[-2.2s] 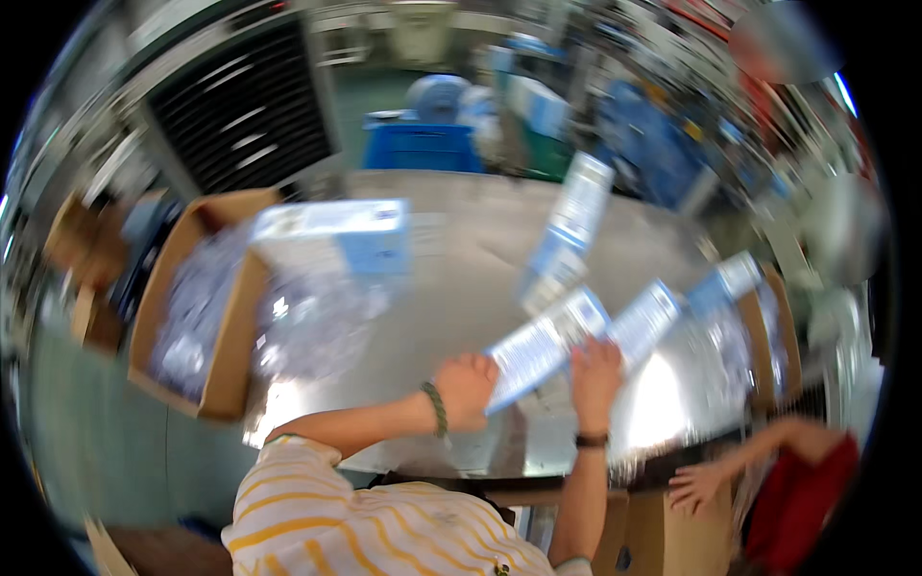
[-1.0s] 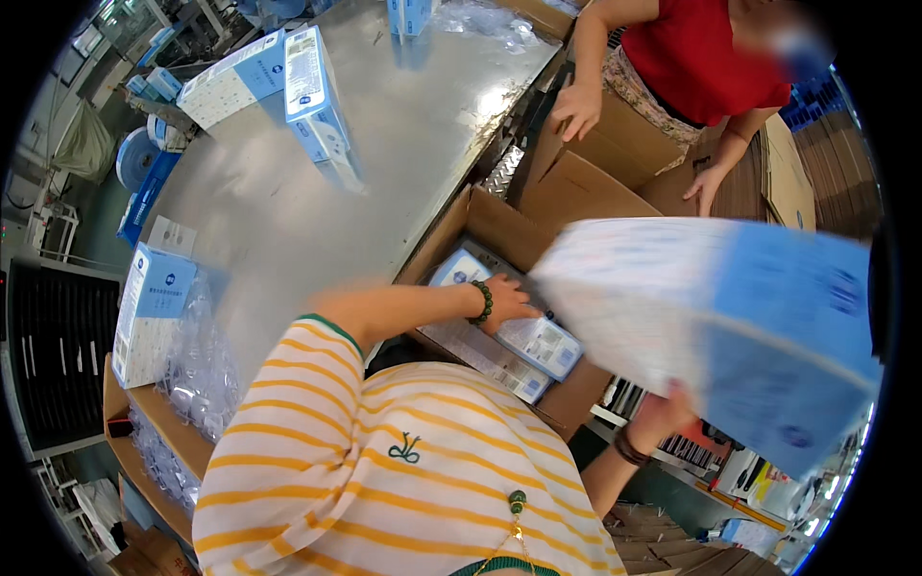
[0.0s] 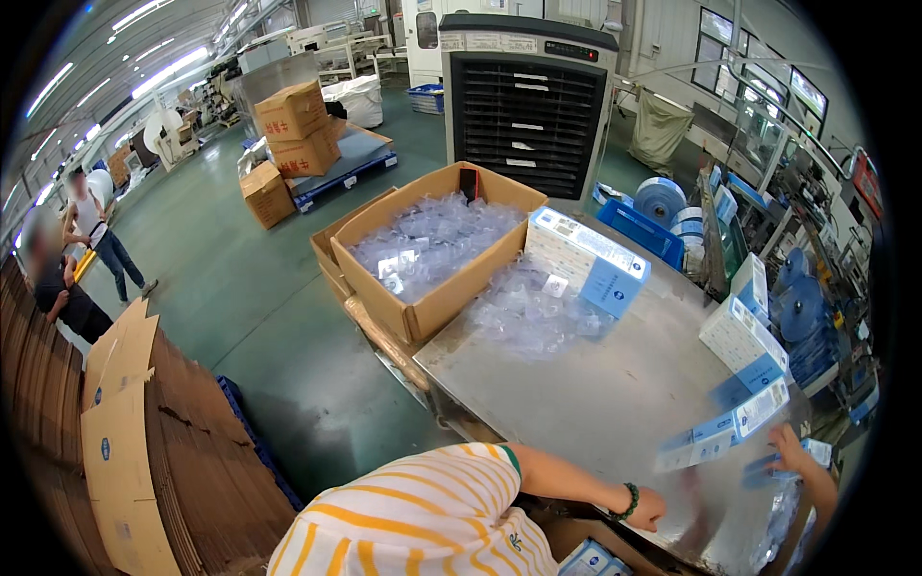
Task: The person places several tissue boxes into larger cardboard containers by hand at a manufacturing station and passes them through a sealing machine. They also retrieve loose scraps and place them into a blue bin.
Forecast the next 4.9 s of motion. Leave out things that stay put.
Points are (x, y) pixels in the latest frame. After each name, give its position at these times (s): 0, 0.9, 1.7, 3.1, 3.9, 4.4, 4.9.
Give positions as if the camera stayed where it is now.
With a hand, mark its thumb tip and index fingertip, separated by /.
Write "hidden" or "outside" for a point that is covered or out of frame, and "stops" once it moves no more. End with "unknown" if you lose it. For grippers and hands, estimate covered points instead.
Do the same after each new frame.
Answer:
brown cardboard carton: (591, 552) outside outside hidden hidden hidden hidden
brown cardboard carton: (122, 475) (122, 475) (122, 475) (122, 475) (128, 469) (132, 472) (136, 490)
left hand: (652, 530)/(635, 519) outside (614, 562)/(629, 555) outside (493, 567)/(503, 561) outside/(518, 572) outside

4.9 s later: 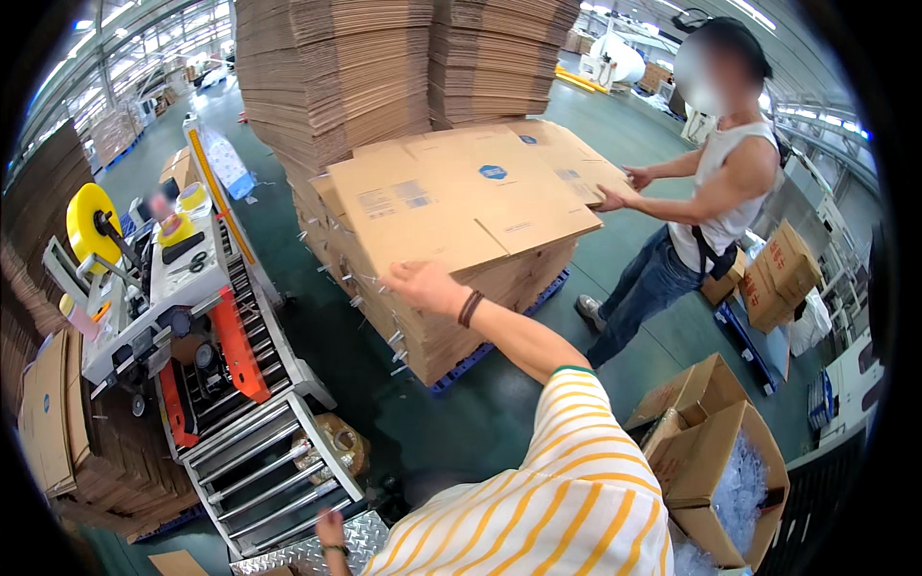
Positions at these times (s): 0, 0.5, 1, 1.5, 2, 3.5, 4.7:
brown cardboard carton: (464, 197) (259, 358) outside outside (324, 561) outside (331, 558)
left hand: (339, 520)/(327, 514) outside/(175, 567) unknown
right hand: (386, 294)/(373, 284) (439, 313)/(389, 247) outside outside (363, 568)/outside (282, 510)/(285, 506) (253, 522)/(255, 514)

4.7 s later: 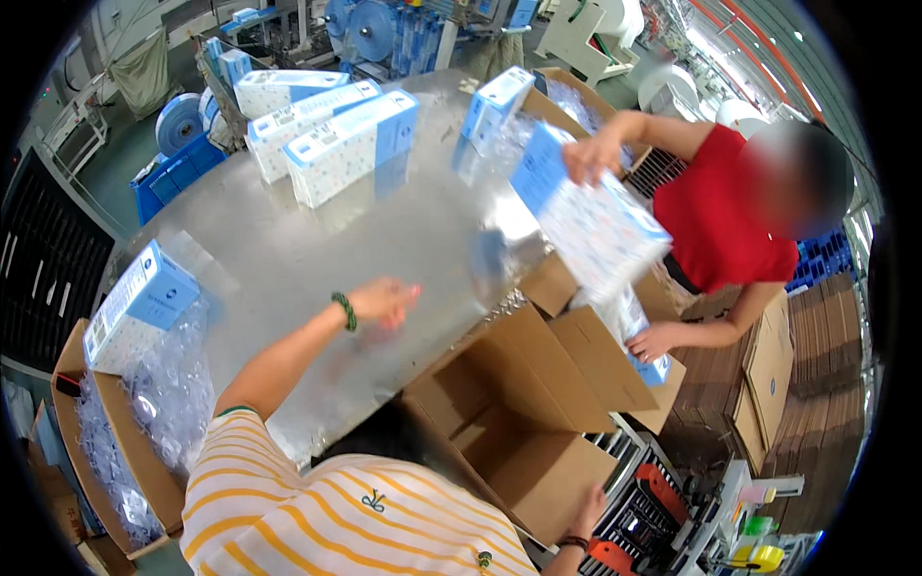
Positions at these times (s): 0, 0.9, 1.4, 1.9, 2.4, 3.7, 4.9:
brown cardboard carton: (511, 429) (526, 418) (526, 418) (526, 418) (526, 418) (521, 476) (522, 466)
blue and white tissue box: (350, 147) (418, 196) (485, 267) (646, 522) (581, 479) (469, 491) (468, 484)
blue and white tissue box: (305, 121) (367, 177) (356, 266) (636, 361) hidden (503, 474) (501, 467)
left hand: (416, 291)/(404, 301) (331, 228)/(327, 187) (339, 271)/(330, 209) (539, 342)/(572, 306) (465, 446)/(487, 444) (444, 473)/(459, 467) (449, 460)/(457, 446)
right hand: (595, 489)/(592, 489) (455, 243)/(476, 215) (493, 258)/(533, 236) (641, 555)/(654, 527) (534, 482)/(598, 457) (524, 539)/(551, 549) (533, 520)/(541, 520)

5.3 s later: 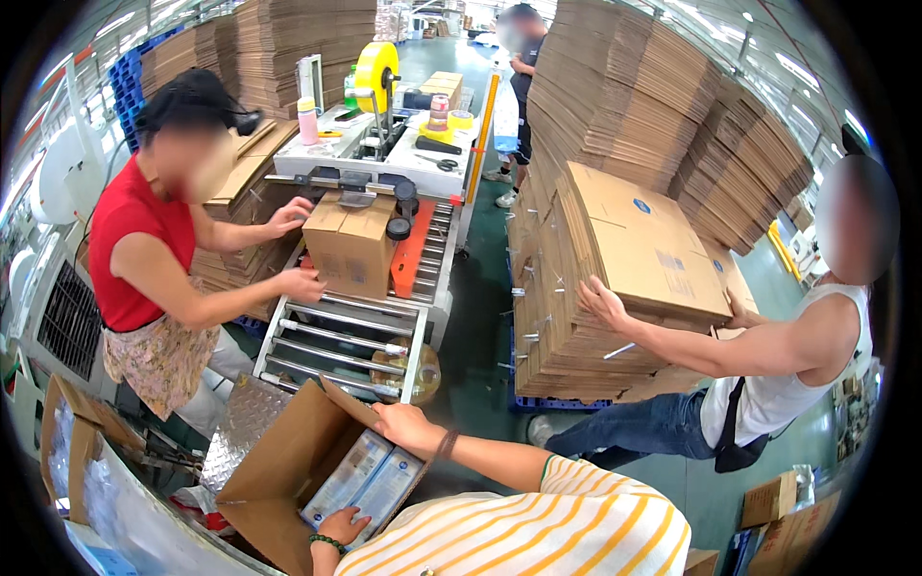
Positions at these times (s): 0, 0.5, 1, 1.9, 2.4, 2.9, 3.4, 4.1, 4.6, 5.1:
brown cardboard carton: (320, 472) (322, 473) (325, 466) (331, 462) (325, 454) (323, 457) (323, 458) (324, 456) (322, 455) (312, 461)
left hand: (370, 521)/(357, 513) (366, 523)/(353, 515) (367, 525)/(353, 516) (350, 527)/(342, 516) (350, 524)/(342, 515) stops
right hand: (378, 425)/(375, 411) (373, 428)/(374, 420) (375, 428)/(374, 415) (371, 426)/(367, 417) (365, 425)/(364, 416) (361, 423)/(360, 414) (356, 422)/(357, 415) stops

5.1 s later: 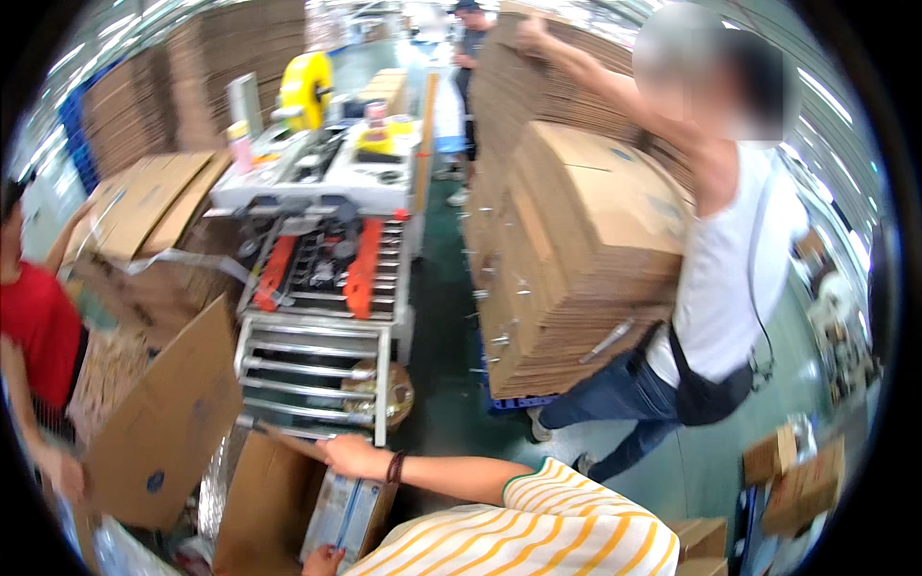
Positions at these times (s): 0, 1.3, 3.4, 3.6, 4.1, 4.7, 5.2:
brown cardboard carton: (300, 501) (314, 535) stops
blue and white tissue box: hidden outside (309, 545) (303, 541) (303, 541) (303, 541) hidden
blue and white tissue box: hidden outside outside outside outside outside (286, 548)
blue and white tissue box: hidden hidden outside outside outside (183, 347) (211, 339)
right hand: (334, 459)/(334, 449) outside (292, 564)/(290, 564) outside unknown

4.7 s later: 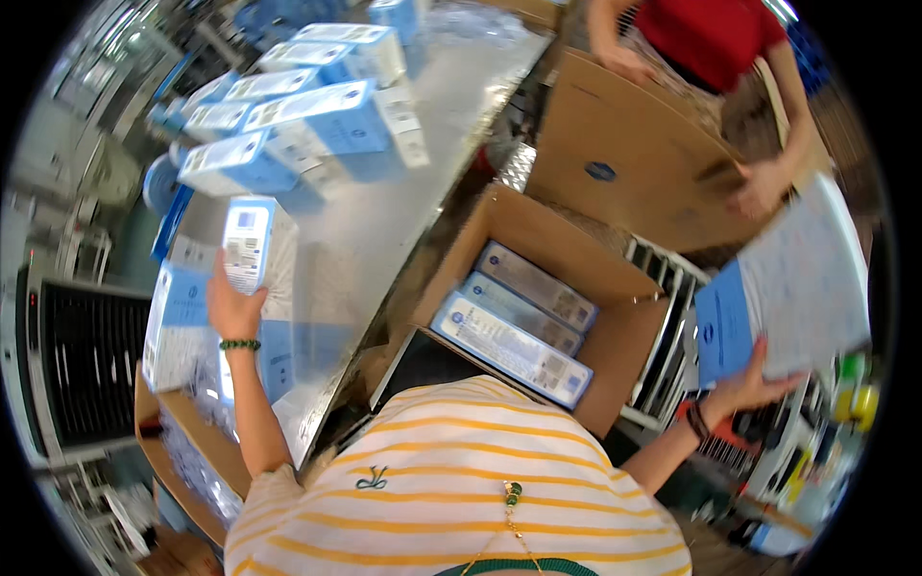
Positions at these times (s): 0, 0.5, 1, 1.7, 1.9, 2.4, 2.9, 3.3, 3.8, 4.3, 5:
brown cardboard carton: (530, 314) (530, 314) (530, 314) (548, 294) (544, 305) (657, 326) (744, 354) (769, 395) (769, 395) (769, 395) hidden
blue and white tissue box: (256, 295) (536, 270) (531, 310) (548, 298) hidden hidden hidden hidden hidden hidden hidden
blue and white tissue box: (785, 288) (801, 357) (558, 273) (573, 268) hidden hidden hidden hidden hidden hidden hidden
left hand: (262, 288)/(219, 246) (537, 297)/(588, 263) (538, 281)/(525, 266) (598, 239)/(594, 228) (521, 296)/(529, 267) (600, 324)/(595, 278) (711, 345)/(718, 303) (621, 349)/(615, 346) (587, 318)/(587, 316) (618, 351)/(618, 352) (623, 285)/(622, 281)
right hand: (767, 338)/(803, 358) (768, 392)/(794, 392) (576, 315)/(594, 286) (558, 339)/(606, 321) (609, 333)/(626, 339) (683, 310)/(694, 305) (749, 341)/(761, 338) (758, 502)/(766, 500) unknown

